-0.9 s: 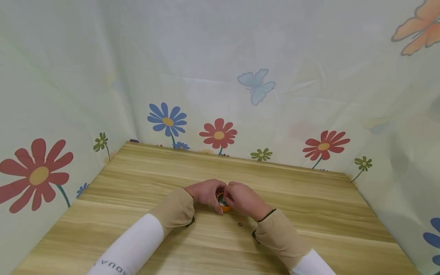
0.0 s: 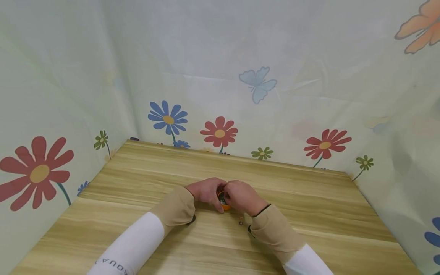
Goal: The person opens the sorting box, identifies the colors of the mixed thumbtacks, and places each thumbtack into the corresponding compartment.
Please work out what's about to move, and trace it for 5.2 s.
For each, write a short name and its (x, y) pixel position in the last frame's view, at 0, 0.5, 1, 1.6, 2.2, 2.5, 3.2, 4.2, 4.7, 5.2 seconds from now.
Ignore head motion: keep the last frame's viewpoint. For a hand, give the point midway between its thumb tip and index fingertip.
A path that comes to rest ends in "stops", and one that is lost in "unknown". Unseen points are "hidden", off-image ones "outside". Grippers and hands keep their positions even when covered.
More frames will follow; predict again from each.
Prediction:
right hand: (233, 196) (232, 195) (232, 196) (232, 194) (241, 209) (243, 213) (245, 213) (241, 208) (239, 198) (240, 194)

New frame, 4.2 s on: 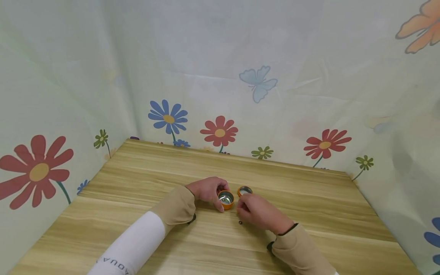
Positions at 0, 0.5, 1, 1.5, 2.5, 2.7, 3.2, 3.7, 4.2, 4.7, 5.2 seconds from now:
orange thumbtack: hidden (234, 197) (236, 193) (242, 190) (242, 191) (242, 191) (241, 190) (241, 190) (241, 190) (232, 189) hidden
right hand: (241, 207) (239, 198) (240, 194) (246, 193) (246, 193) (246, 193) (245, 192) (245, 192) (246, 193) (237, 192) (229, 194)

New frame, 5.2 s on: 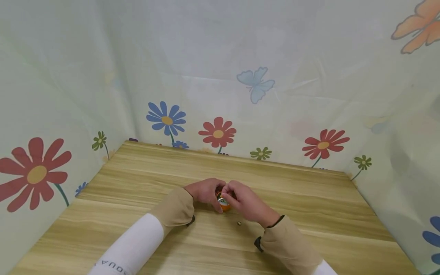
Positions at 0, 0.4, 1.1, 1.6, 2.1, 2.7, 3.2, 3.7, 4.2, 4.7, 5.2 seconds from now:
right hand: (227, 194) (228, 194) (224, 198) (225, 198) (226, 198) (226, 199) (226, 199) (226, 198) (227, 201) (235, 209) (243, 219)

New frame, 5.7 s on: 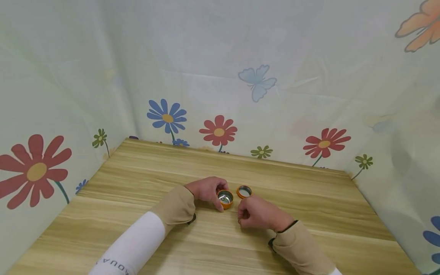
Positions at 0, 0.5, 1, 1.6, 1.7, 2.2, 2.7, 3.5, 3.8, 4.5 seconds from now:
right hand: (244, 219) (241, 215) (238, 205) (235, 197) (235, 196) (237, 195) (241, 193) (240, 191) stops

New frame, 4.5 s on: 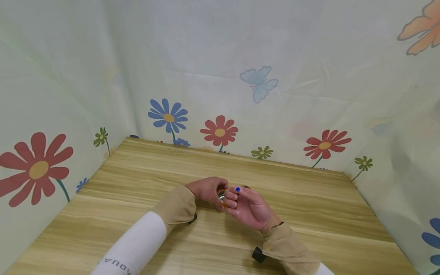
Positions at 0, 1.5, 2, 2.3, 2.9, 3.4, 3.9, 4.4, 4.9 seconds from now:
blue thumbtack: (238, 189) (229, 186) hidden hidden hidden hidden hidden hidden hidden
right hand: (240, 190) (234, 187) (231, 193) (230, 197) stops

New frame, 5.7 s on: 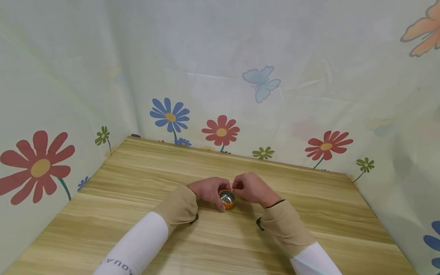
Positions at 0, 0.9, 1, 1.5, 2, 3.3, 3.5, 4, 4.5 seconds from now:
round orange tin lid: hidden (245, 191) (244, 191) (245, 191) (244, 189) (244, 181) (243, 181) (239, 184) (238, 183)

